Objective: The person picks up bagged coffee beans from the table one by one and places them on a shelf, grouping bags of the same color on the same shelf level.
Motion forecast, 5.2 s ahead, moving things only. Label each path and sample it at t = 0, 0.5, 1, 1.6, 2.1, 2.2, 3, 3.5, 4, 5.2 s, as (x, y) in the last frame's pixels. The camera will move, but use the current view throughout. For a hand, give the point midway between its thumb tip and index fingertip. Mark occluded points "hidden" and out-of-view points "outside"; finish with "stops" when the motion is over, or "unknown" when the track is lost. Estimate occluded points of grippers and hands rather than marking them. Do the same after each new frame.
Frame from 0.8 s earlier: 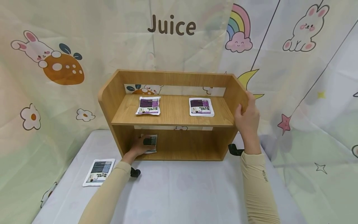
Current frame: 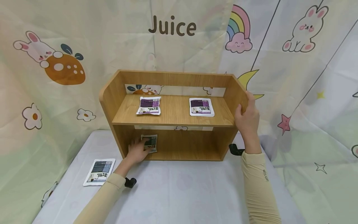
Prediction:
white and blue-gray coffee bag: (100, 172) (100, 172) (100, 172) (101, 171) (102, 171) (103, 171) (116, 174) (133, 171) (147, 165) (173, 148)
left hand: (150, 144) (140, 157) (112, 162) (101, 167) (104, 169) (104, 169) (119, 172) (136, 168) (150, 163) (176, 145)

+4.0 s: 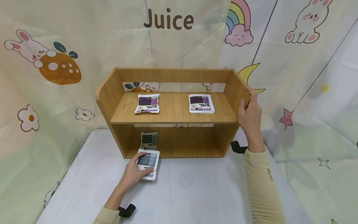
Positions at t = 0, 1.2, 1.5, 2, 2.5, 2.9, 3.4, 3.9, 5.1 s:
white and blue-gray coffee bag: (147, 164) (174, 146) (175, 143) (181, 140) (188, 140) (192, 139) (196, 139) stops
left hand: (150, 162) (176, 143) (178, 141) (184, 137) (191, 136) (195, 135) (198, 136) (199, 137) (198, 139)

